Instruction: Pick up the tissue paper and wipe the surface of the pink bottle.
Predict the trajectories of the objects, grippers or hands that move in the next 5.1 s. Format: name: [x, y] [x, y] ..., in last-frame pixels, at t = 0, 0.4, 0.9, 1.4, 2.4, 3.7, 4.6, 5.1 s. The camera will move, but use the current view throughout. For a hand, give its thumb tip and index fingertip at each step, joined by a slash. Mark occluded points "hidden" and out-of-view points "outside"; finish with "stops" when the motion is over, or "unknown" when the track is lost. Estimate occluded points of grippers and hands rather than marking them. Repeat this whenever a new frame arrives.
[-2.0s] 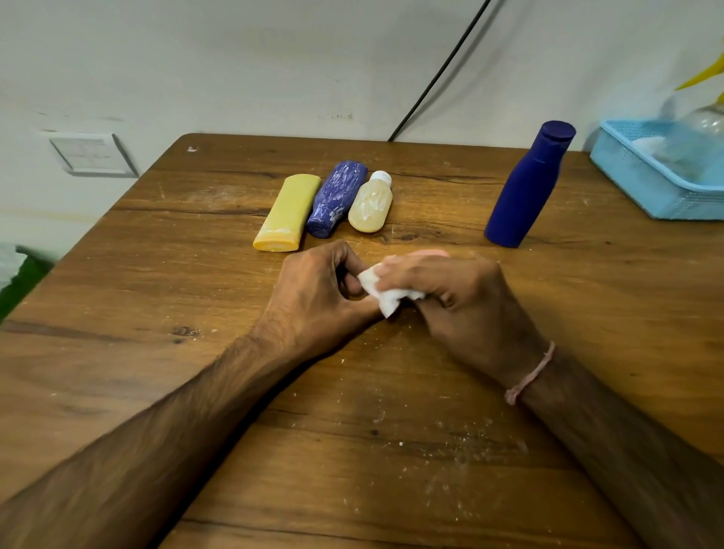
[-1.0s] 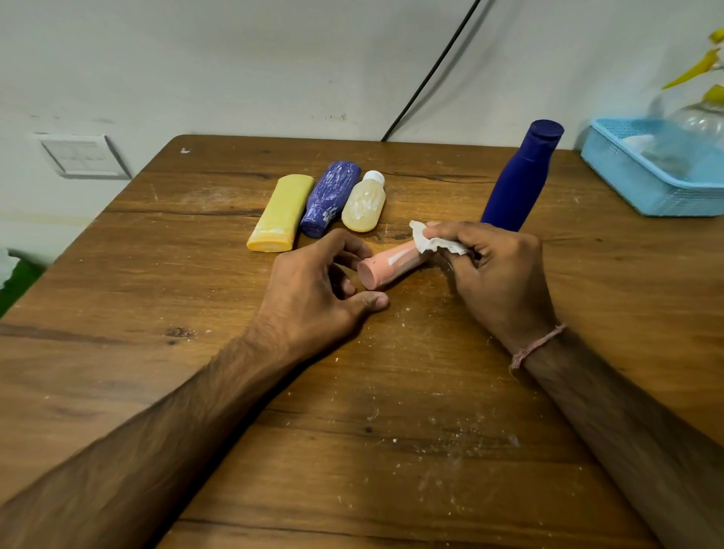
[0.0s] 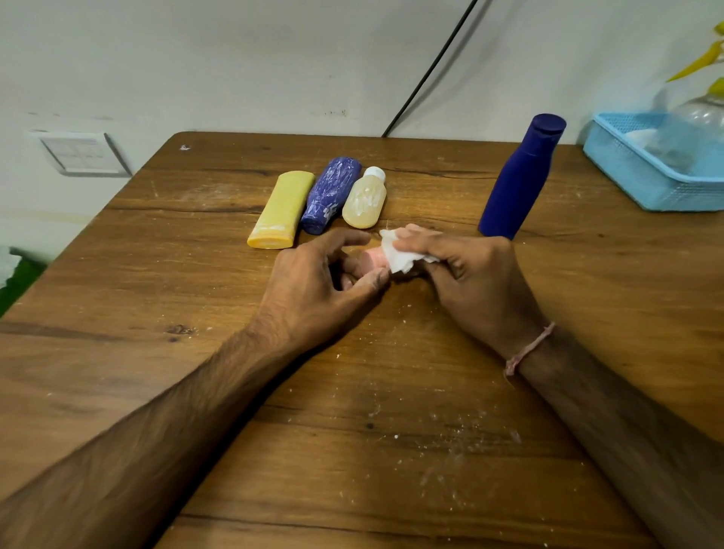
white tissue paper: [403, 254] [373, 271] [360, 281] [381, 267] [403, 257] [426, 250] [442, 244] [461, 232]
pink bottle: [380, 258] [405, 247] [408, 248] [404, 249] [381, 256] [397, 265] stops
left hand: [386, 273]/[372, 242] [390, 284]/[372, 262] [387, 287]/[367, 262] [384, 277]/[365, 268] [378, 257]/[367, 266] [391, 277]/[370, 274] [377, 264]/[363, 275] [352, 230]/[351, 286]
right hand: [426, 257]/[408, 226] [407, 273]/[383, 247] [393, 291]/[366, 263] [407, 281]/[385, 251] [421, 266]/[401, 233] [442, 252]/[422, 219] [455, 248]/[445, 217] [475, 229]/[474, 197]

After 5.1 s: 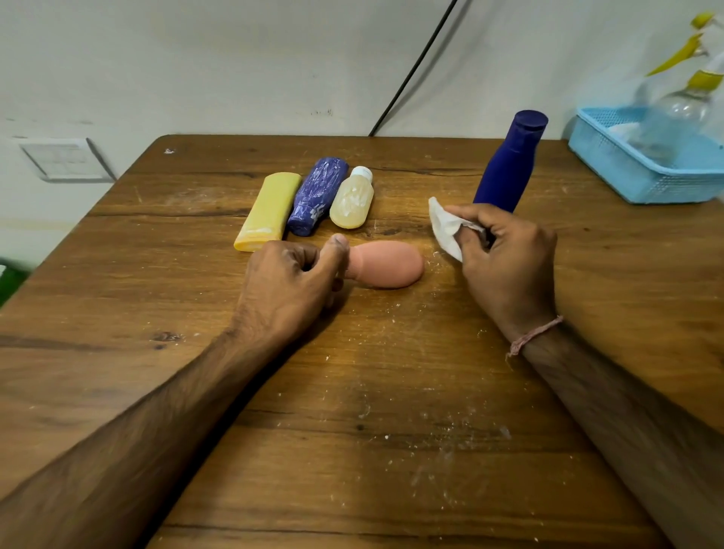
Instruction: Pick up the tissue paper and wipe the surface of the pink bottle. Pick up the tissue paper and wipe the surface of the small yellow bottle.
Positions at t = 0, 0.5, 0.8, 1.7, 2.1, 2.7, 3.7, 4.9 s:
white tissue paper: [448, 230] [368, 261] [379, 285] [463, 235] [475, 229] [459, 241] [449, 252] [405, 262]
pink bottle: [385, 264] [382, 266] [383, 256] [357, 186] [410, 203] stops
small yellow bottle with white cap: [352, 199] [352, 199] [352, 199] [352, 199] [352, 199] [352, 199] [375, 273] [394, 281]
left hand: [338, 231]/[339, 287] [346, 228]/[341, 293] [344, 230]/[340, 295] [401, 229]/[381, 228] [429, 239]/[396, 226] [375, 227]/[336, 201] [330, 263]/[357, 228] [377, 308]/[362, 281]
right hand: [461, 227]/[460, 195] [391, 271]/[377, 243] [403, 279]/[382, 266] [467, 231]/[472, 204] [482, 221]/[488, 202] [466, 231]/[467, 217] [452, 238]/[450, 227] [424, 279]/[397, 263]

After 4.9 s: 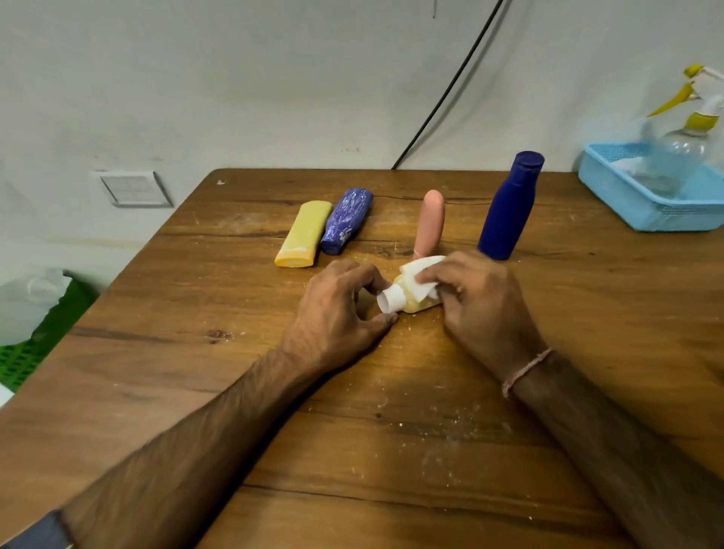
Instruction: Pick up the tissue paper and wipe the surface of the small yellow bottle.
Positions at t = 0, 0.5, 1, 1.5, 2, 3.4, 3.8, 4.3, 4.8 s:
white tissue paper: [420, 276] [391, 299] [405, 290] [389, 299] [394, 298] [427, 290] [448, 272] [438, 286] [419, 295]
small yellow bottle with white cap: [411, 293] [402, 309] [402, 304] [394, 311] [397, 305] [409, 307] [405, 295] [396, 300] [392, 303]
left hand: [395, 316]/[383, 292] [391, 317]/[381, 296] [396, 320]/[384, 298] [402, 315]/[381, 304] [399, 309]/[381, 299] [396, 309]/[371, 298] [394, 316]/[370, 287] stops
right hand: [436, 291]/[413, 277] [409, 296]/[390, 288] [417, 295]/[401, 280] [409, 300]/[389, 290] [418, 293]/[402, 284] [438, 290]/[419, 277] [462, 275]/[448, 258] [448, 285]/[435, 271] [423, 294]/[412, 281]

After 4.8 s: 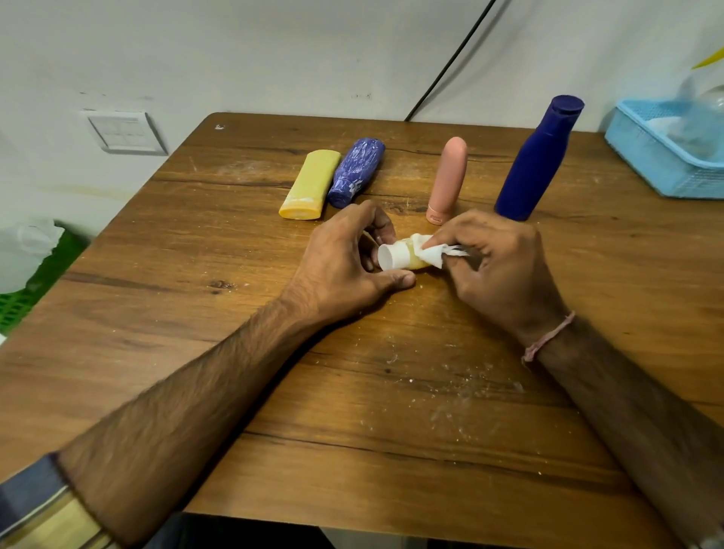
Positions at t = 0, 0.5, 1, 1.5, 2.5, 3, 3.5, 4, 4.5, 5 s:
white tissue paper: [434, 252] [463, 245] [461, 244] [465, 232] [453, 235] [433, 237] [418, 261] [475, 239] [503, 203] [485, 224]
small yellow bottle with white cap: [412, 255] [418, 253] [415, 252] [426, 252] [420, 249] [420, 255] [411, 266] [426, 249] [424, 235] [381, 174]
left hand: [410, 278]/[386, 241] [403, 280]/[383, 239] [402, 277]/[382, 252] [404, 283]/[387, 253] [401, 264]/[382, 221] [402, 270]/[382, 223] [415, 280]/[391, 251] [408, 278]/[383, 253] [397, 258]/[368, 248] [370, 209]/[398, 218]
right hand: [439, 251]/[428, 237] [462, 252]/[453, 235] [459, 247]/[451, 227] [477, 233]/[462, 214] [460, 233]/[450, 217] [441, 234]/[434, 219] [424, 253]/[407, 241] [471, 241]/[461, 225] [501, 204]/[499, 177] [492, 204]/[492, 200]

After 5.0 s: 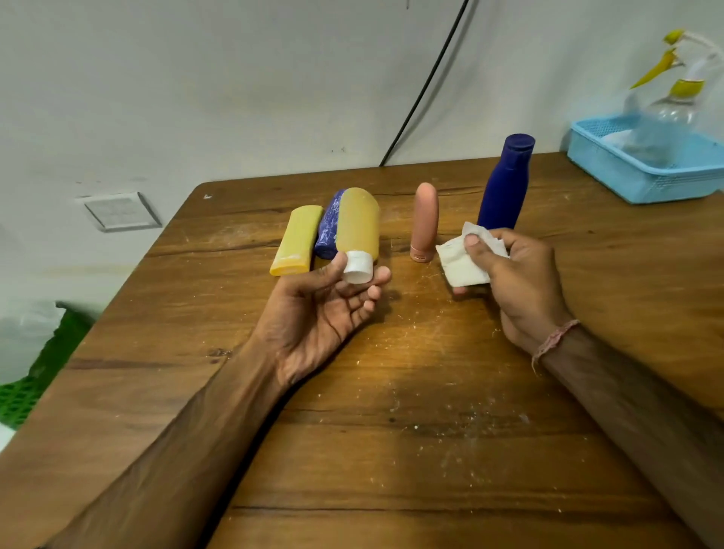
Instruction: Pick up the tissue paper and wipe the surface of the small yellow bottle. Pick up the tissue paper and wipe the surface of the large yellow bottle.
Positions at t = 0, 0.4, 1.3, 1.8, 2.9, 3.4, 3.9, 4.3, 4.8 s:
white tissue paper: [466, 257] [460, 257] [472, 290] [486, 330] [477, 407] [445, 402] [372, 409] [393, 434] [450, 411]
small yellow bottle with white cap: [358, 231] [381, 267] [418, 256] stops
large flat yellow bottle: [296, 240] [296, 240] [296, 240] [293, 246] [438, 404] [446, 401] [459, 390] [451, 397] [444, 397]
left hand: [353, 262]/[380, 267] [416, 300]/[394, 282] [334, 272]/[299, 249] [306, 277]/[256, 265] [418, 470]/[372, 370] [413, 452]/[363, 361] [404, 438]/[356, 353] [410, 448]/[355, 353] [419, 450]/[361, 361]
right hand: [468, 238]/[469, 234] [450, 255]/[458, 237] [461, 284]/[467, 267] [473, 323]/[479, 313] [499, 420]/[465, 385] [458, 421]/[423, 388] [398, 423]/[368, 387] [431, 439]/[394, 405] [458, 422]/[430, 385]

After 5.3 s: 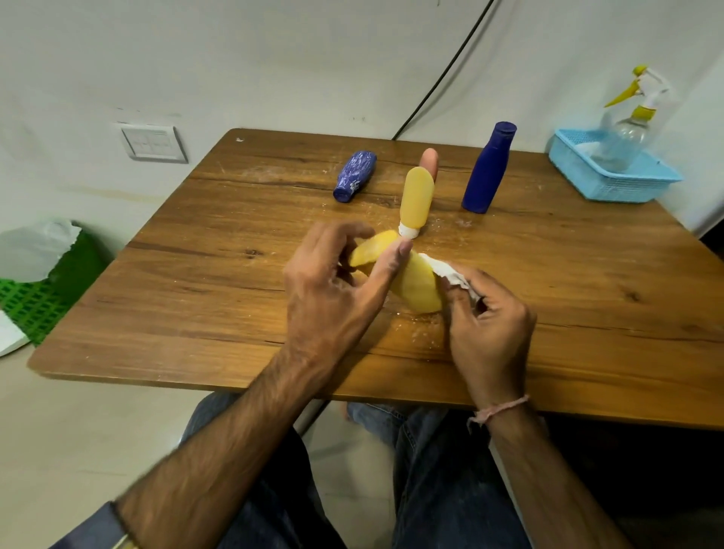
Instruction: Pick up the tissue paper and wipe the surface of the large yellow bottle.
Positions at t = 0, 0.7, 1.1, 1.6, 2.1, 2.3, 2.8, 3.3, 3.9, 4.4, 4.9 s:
white tissue paper: [449, 275] [449, 277] [384, 256] [407, 275] [374, 310] [431, 302] [425, 315] [429, 298] [401, 288] [399, 278] [397, 267]
large flat yellow bottle: [403, 272] [408, 273] [408, 237] [389, 266] [409, 289] [397, 298] [391, 297] [386, 281] [390, 252] [383, 245] [395, 236]
left hand: [398, 240]/[366, 232] [407, 263]/[394, 214] [404, 270]/[397, 214] [402, 301]/[376, 248] [384, 321]/[368, 268] [385, 332]/[361, 276] [384, 325]/[350, 278] [408, 303]/[371, 242] [424, 273]/[353, 196] [408, 269]/[372, 208] [416, 265]/[394, 211]
right hand: [452, 283]/[451, 258] [446, 270]/[446, 258] [422, 255]/[406, 230] [433, 279]/[411, 248] [412, 319]/[384, 296] [454, 313]/[432, 289] [449, 322]/[425, 296] [433, 300]/[418, 267] [435, 299]/[398, 269] [428, 285]/[402, 252] [432, 274]/[403, 243]

